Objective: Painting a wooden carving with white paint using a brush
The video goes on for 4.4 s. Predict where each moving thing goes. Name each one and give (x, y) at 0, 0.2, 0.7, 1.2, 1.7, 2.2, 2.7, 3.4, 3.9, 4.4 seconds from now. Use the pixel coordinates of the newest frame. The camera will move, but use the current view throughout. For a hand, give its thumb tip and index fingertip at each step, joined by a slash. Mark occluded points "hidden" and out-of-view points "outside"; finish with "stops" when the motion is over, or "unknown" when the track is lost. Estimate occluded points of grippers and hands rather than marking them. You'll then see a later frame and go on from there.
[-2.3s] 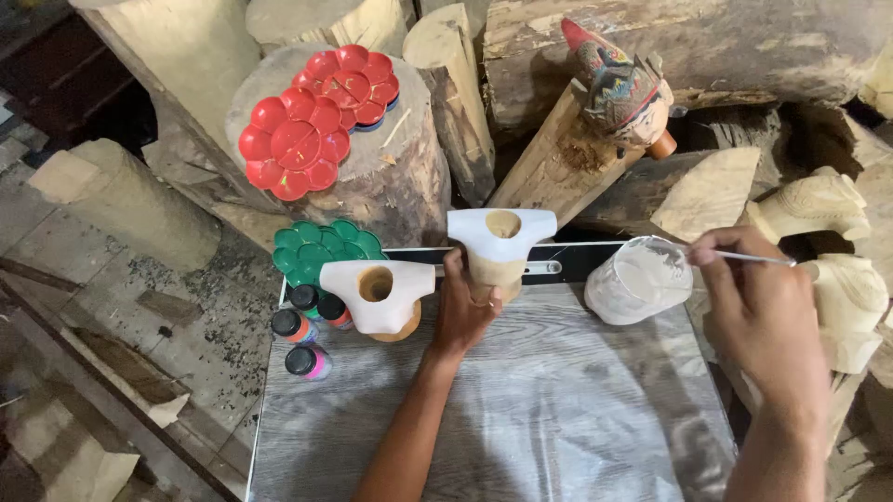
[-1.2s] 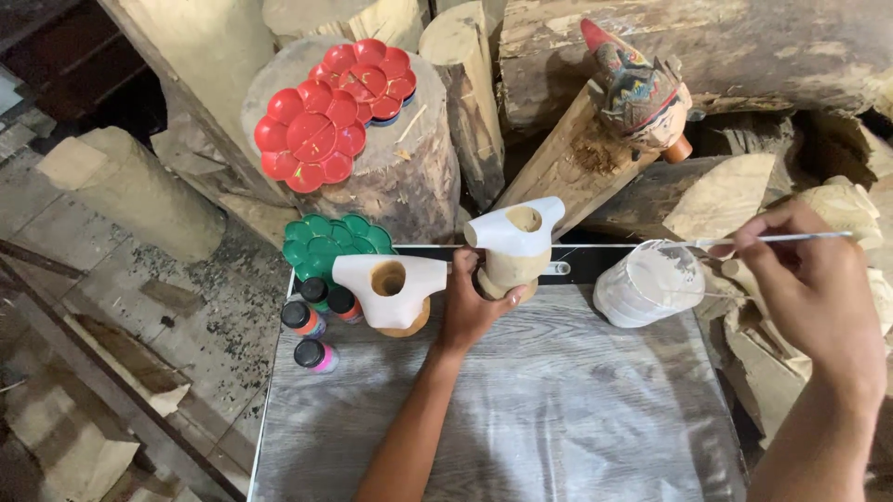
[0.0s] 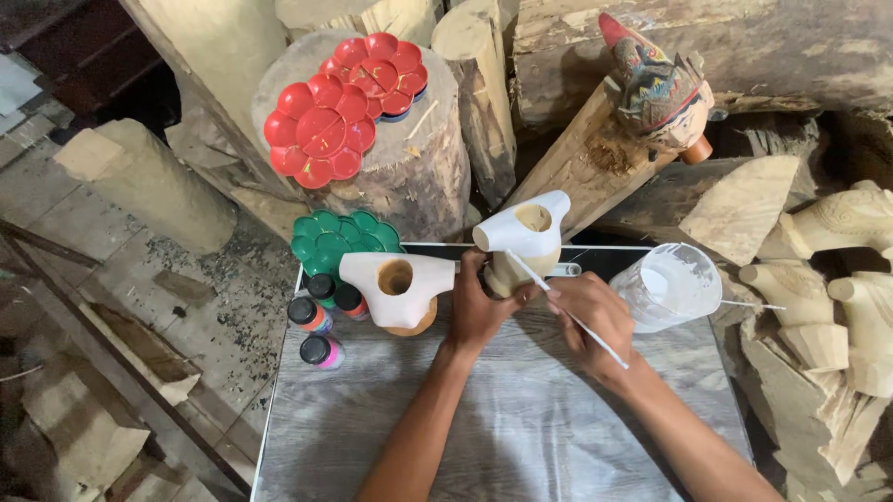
thin white paintbrush: (567, 310) (558, 311) (543, 311) (557, 312) (563, 310) (593, 295) (584, 308) (548, 306) (552, 308) (572, 305)
right hand: (547, 301)/(547, 297) (539, 302)/(539, 298) (530, 297)/(528, 299) (543, 300)/(542, 299) (544, 302)/(549, 304) (575, 279)/(575, 281) (562, 292)/(566, 296) (535, 292)/(533, 298) (546, 291)/(536, 297) (556, 298)/(559, 300)

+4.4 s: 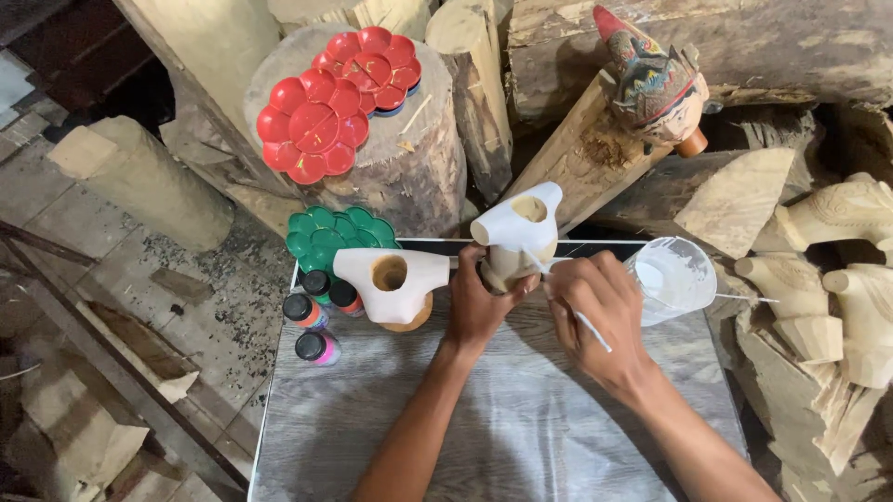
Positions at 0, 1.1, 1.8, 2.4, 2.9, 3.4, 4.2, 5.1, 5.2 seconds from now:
thin white paintbrush: (567, 298) (577, 295) (572, 294) (581, 296) (604, 281) (611, 257) (568, 298) (610, 281) (586, 289)
right hand: (551, 292)/(554, 294) (556, 285)/(556, 284) (550, 287)/(549, 287) (556, 285)/(555, 286) (577, 266)/(580, 269) (595, 250)/(597, 254) (550, 299)/(542, 291) (588, 268)/(590, 274) (563, 281)/(563, 283)

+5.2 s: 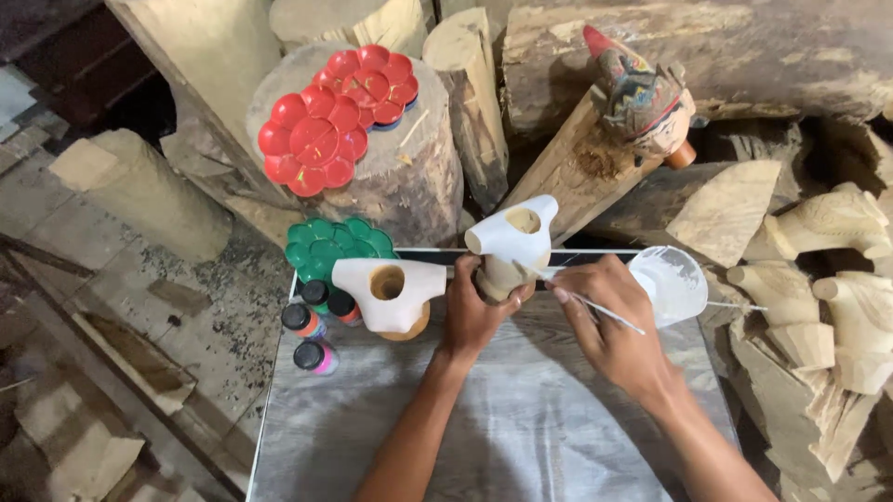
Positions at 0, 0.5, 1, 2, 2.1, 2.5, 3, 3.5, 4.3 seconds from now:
thin white paintbrush: (579, 297) (575, 299) (597, 280) (612, 270) (609, 278) (572, 306) (543, 309) (586, 296) (750, 262)
right hand: (556, 290)/(557, 291) (556, 292)/(552, 295) (578, 272)/(579, 272) (593, 263)/(593, 263) (587, 271)/(590, 271) (558, 301)/(555, 303) (537, 297)/(523, 299) (570, 286)/(570, 294) (717, 273)/(713, 275)

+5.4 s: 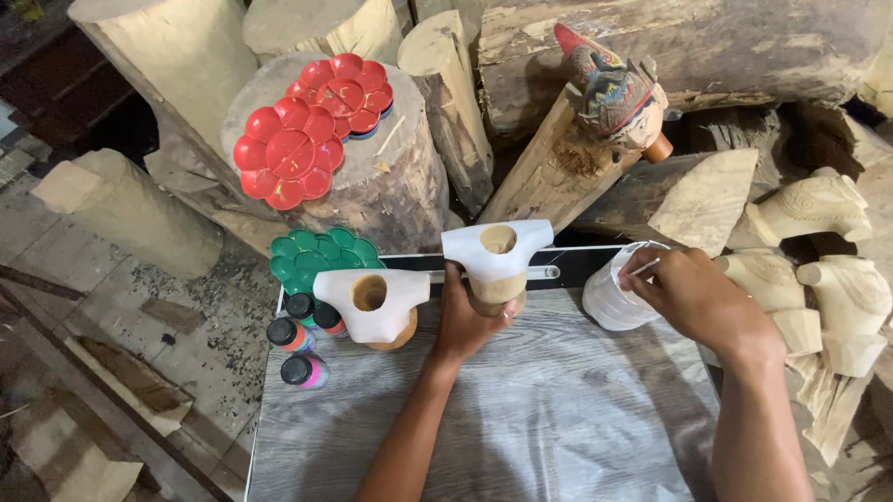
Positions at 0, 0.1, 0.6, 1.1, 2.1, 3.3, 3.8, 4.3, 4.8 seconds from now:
white-painted wooden torso carving: (497, 261) (497, 260) (501, 259) (501, 257) (500, 258) (492, 246) stops
thin white paintbrush: (643, 268) (656, 260) (656, 270) (653, 260) (679, 246) (544, 309) (547, 310) (564, 302) (566, 295)
left hand: (515, 305)/(474, 256) (515, 306)/(473, 253) (515, 306)/(477, 264) (513, 303)/(472, 260) (514, 303)/(473, 262) (507, 286)/(464, 256) stops
right hand: (630, 279)/(624, 290) (642, 267)/(633, 281) (635, 286)/(632, 281) (642, 271)/(639, 278) (662, 250)/(689, 262) (521, 302)/(527, 309) (522, 301)/(525, 306) (541, 291)/(544, 294) (546, 283)/(548, 289)

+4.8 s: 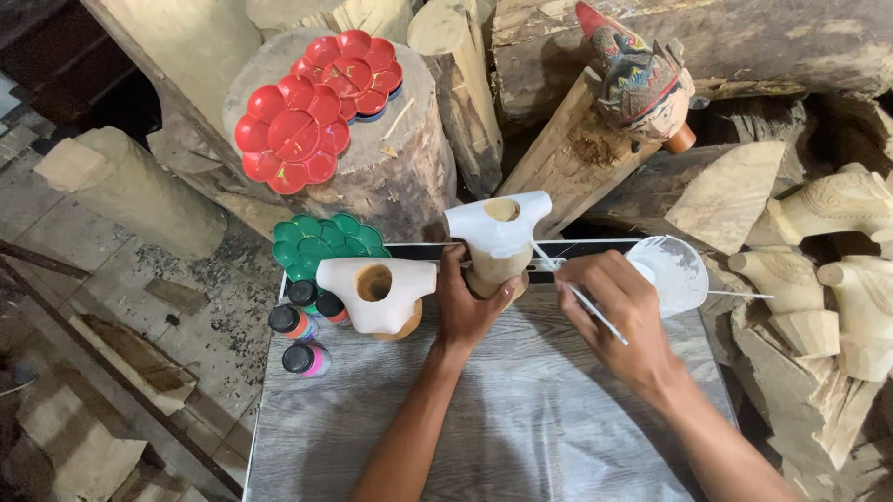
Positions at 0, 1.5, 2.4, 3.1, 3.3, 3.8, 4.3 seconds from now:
thin white paintbrush: (578, 293) (549, 312) (566, 307) (581, 309) (579, 313) (577, 314) (571, 318)
right hand: (557, 280)/(558, 287) (529, 301)/(532, 303) (541, 298)/(543, 303) (571, 297)/(573, 298) (570, 302)/(572, 301) (562, 302)/(566, 301) (557, 309)/(561, 308)

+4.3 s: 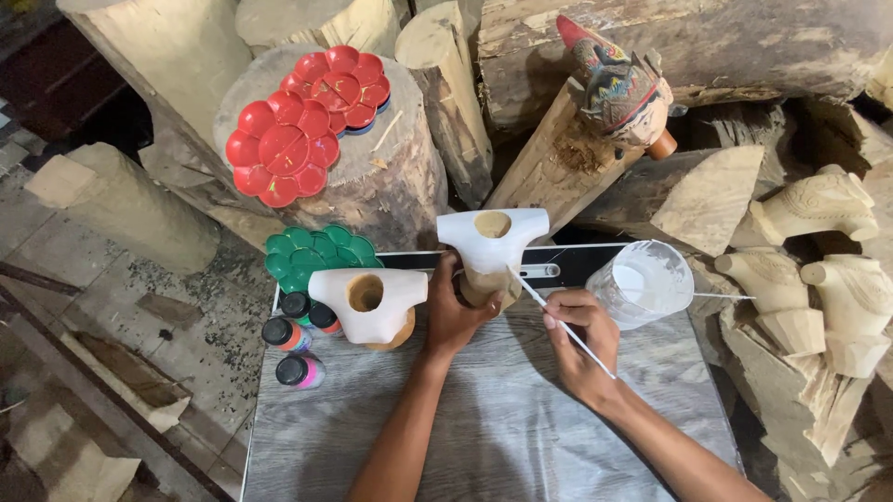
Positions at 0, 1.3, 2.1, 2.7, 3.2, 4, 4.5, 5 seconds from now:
thin white paintbrush: (561, 322) (567, 317) (554, 330) (579, 317) (577, 318) (550, 332) (566, 327) (576, 318)
left hand: (501, 296)/(472, 260) (499, 297)/(470, 257) (516, 301)/(476, 264) (514, 296)/(472, 260) (514, 294)/(471, 261) (525, 296)/(476, 264) (508, 298)/(473, 257) (505, 297)/(473, 256)
right hand: (547, 314)/(551, 312) (550, 305)/(554, 301) (541, 323)/(545, 323) (566, 302)/(569, 303) (563, 304)/(567, 308) (538, 326)/(541, 330) (550, 316)/(551, 315) (566, 308)/(568, 305)

